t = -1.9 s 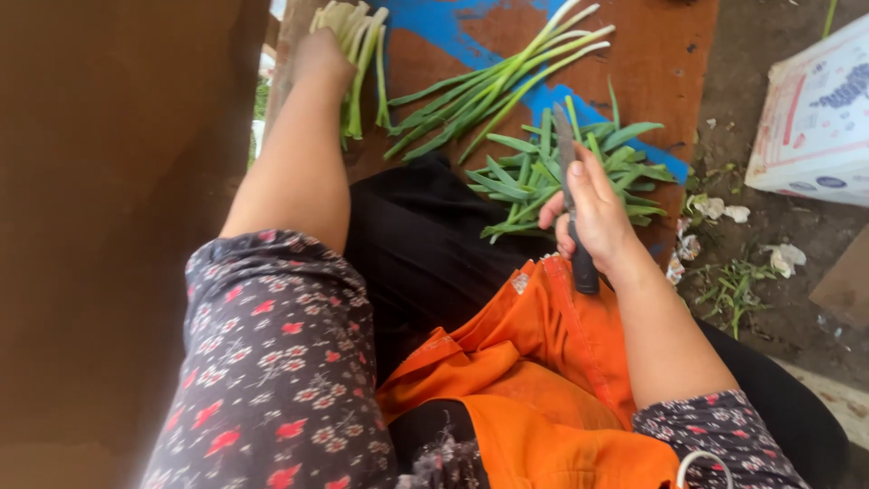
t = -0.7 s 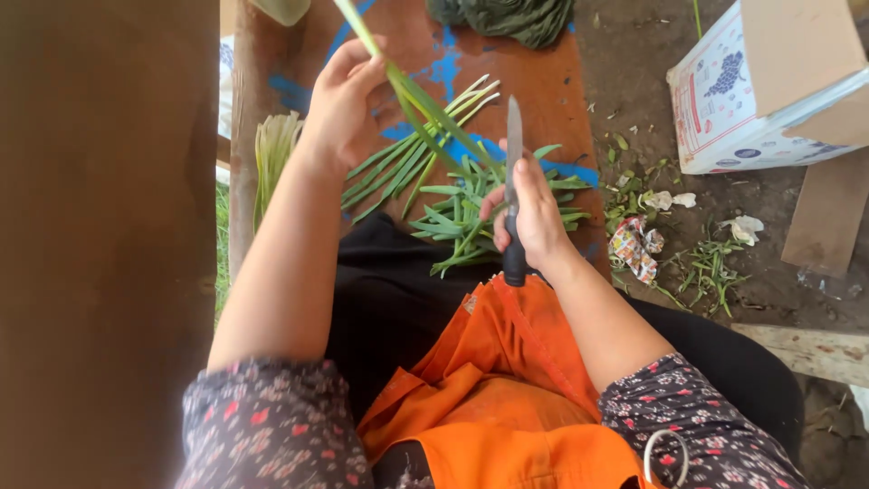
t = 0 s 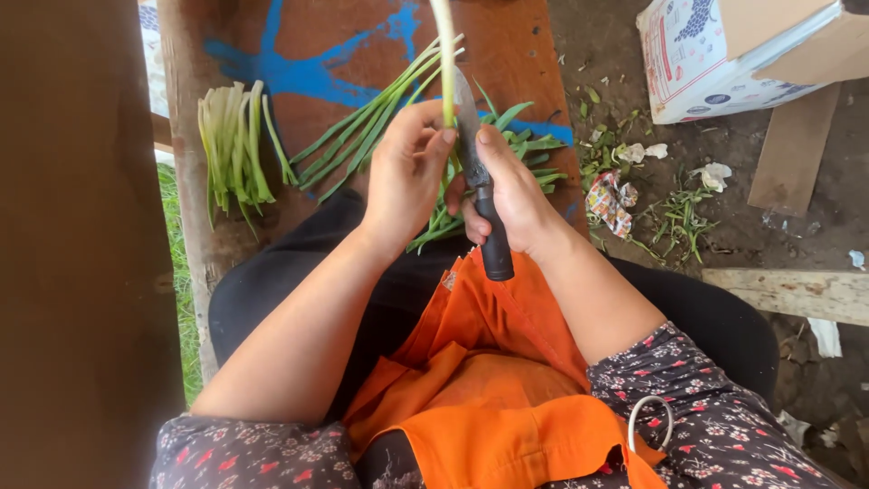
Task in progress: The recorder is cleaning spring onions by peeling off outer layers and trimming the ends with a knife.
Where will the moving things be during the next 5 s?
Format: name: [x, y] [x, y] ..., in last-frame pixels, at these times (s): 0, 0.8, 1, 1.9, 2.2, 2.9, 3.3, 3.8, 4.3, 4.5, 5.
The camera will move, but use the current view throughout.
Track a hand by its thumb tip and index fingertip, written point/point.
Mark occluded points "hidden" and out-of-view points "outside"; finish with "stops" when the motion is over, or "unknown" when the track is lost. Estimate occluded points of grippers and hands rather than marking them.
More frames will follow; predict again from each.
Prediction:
black-handled knife: [478, 171] [483, 166] [470, 195] [495, 146] [489, 151] [484, 162] hidden hidden hidden hidden [444, 177]
thick spring onion: [449, 120] [370, 91] [273, 66] [416, 112] [415, 132] [401, 182] [178, 117] hidden hidden hidden hidden
pair of spring onions: hidden hidden hidden hidden hidden hidden hidden hidden [383, 106] [383, 106] [348, 93]
left hand: [452, 135]/[452, 112] [397, 111]/[395, 98] [308, 73]/[300, 61] [410, 111]/[402, 116] [438, 126]/[425, 122] [433, 160]/[436, 138] [209, 125]/[195, 114] [220, 163]/[209, 155] [314, 92]/[313, 74] [379, 102]/[376, 86] [351, 86]/[350, 78]
right hand: [490, 129]/[461, 146] [490, 144]/[480, 160] [468, 163]/[458, 170] [507, 144]/[500, 103] [504, 129]/[477, 105] [481, 147]/[475, 145] [437, 201]/[444, 183] [433, 198]/[439, 181] [441, 191]/[448, 178] [444, 187]/[448, 174] [446, 182]/[447, 171]

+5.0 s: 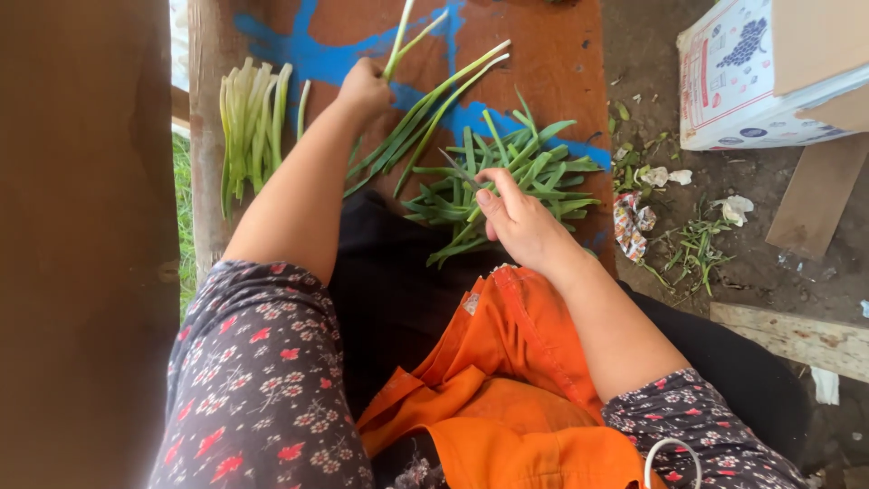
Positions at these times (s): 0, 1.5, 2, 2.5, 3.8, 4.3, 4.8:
black-handled knife: [478, 187] [570, 164] [562, 173] [545, 180] [523, 199] [516, 202] [519, 193]
pair of spring onions: [380, 88] [508, 183] [507, 187] [471, 139] [506, 164] [358, 57] [461, 111]
left hand: [383, 81]/[383, 73] [502, 181]/[516, 173] [513, 183]/[523, 178] [475, 132]/[486, 129] [508, 166]/[514, 160] [362, 57]/[366, 40] [482, 123]/[488, 108]
right hand: [482, 194]/[481, 181] [531, 162]/[557, 133] [522, 165]/[524, 162] [581, 148]/[530, 136] [541, 153]/[502, 184] [524, 174]/[500, 148] [540, 165]/[505, 154]

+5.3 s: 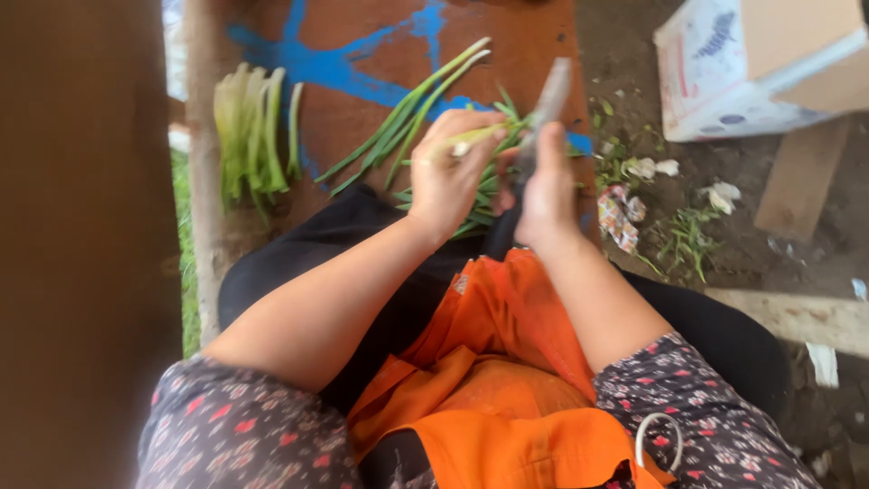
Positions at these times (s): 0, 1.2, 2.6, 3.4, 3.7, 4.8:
black-handled knife: [530, 156] [488, 182] [517, 169] [529, 167] [514, 168] [512, 171]
long spring onion: [403, 111] [403, 111] [445, 107] [385, 26] [499, 97] [485, 66]
left hand: [496, 131]/[495, 119] [253, 142]/[246, 129] [435, 115]/[427, 104] [384, 44]/[384, 27] [448, 104]/[459, 89] [450, 115]/[451, 104]
right hand: [560, 126]/[522, 138] [484, 168]/[478, 158] [516, 169]/[509, 160] [534, 142]/[509, 132] [535, 136]/[495, 116] [524, 144]/[508, 151]

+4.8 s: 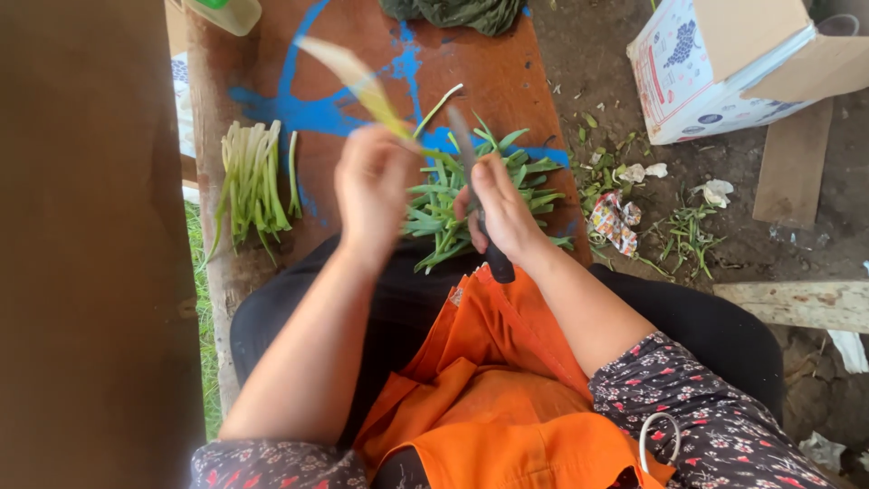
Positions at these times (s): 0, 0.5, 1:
long spring onion: [387, 115] [356, 132] [376, 193]
left hand: [408, 148]/[406, 138] [387, 136]/[387, 126] [457, 183]/[460, 172]
right hand: [484, 166]/[472, 174] [498, 158]/[470, 130] [494, 158]/[463, 183]

